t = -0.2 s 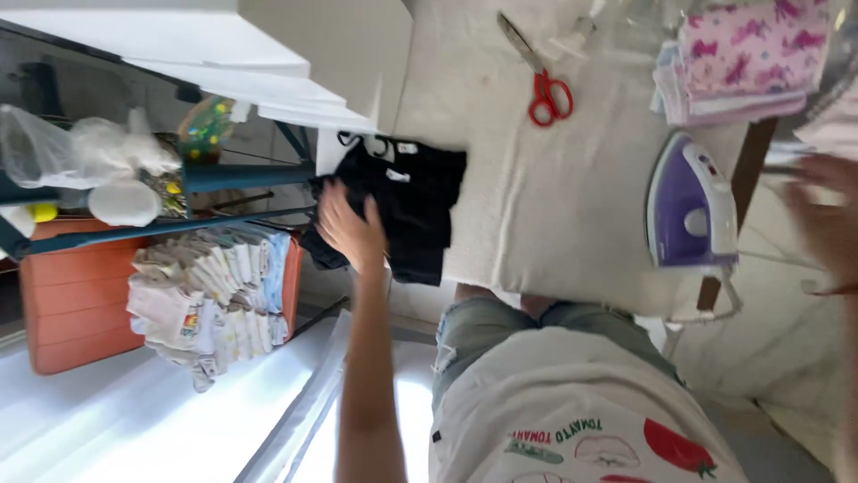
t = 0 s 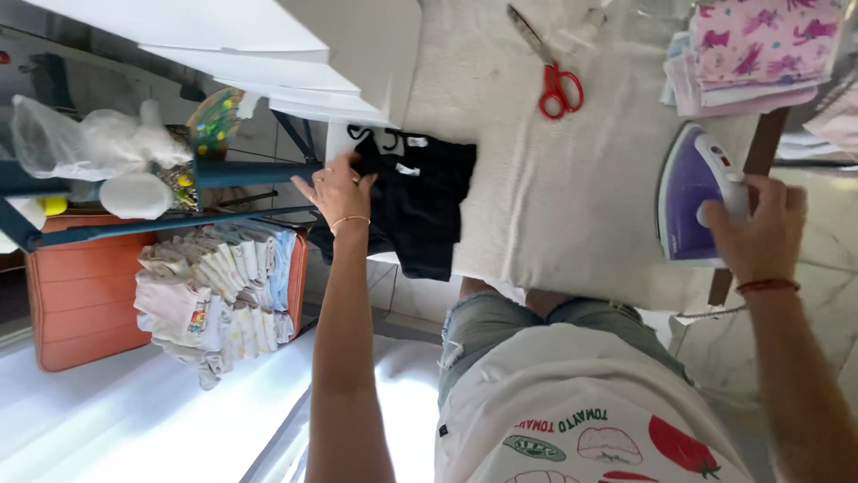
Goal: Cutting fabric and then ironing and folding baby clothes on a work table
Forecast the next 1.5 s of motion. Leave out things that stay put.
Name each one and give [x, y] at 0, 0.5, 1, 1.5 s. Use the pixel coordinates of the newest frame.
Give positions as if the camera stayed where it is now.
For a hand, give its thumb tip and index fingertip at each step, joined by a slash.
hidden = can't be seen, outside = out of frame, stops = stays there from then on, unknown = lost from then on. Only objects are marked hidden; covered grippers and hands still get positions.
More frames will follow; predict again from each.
purple and white iron: [701, 196] [744, 237] [755, 274] [644, 215]
black baby shorts with white label: [414, 207] [587, 257] [606, 199] [578, 196]
left hand: [373, 182]/[355, 165] [544, 235]/[524, 238] [552, 213]/[535, 207] [561, 227]/[537, 222]
right hand: [714, 209]/[747, 182] [755, 230]/[793, 214] [762, 271]/[796, 239] [647, 220]/[661, 188]

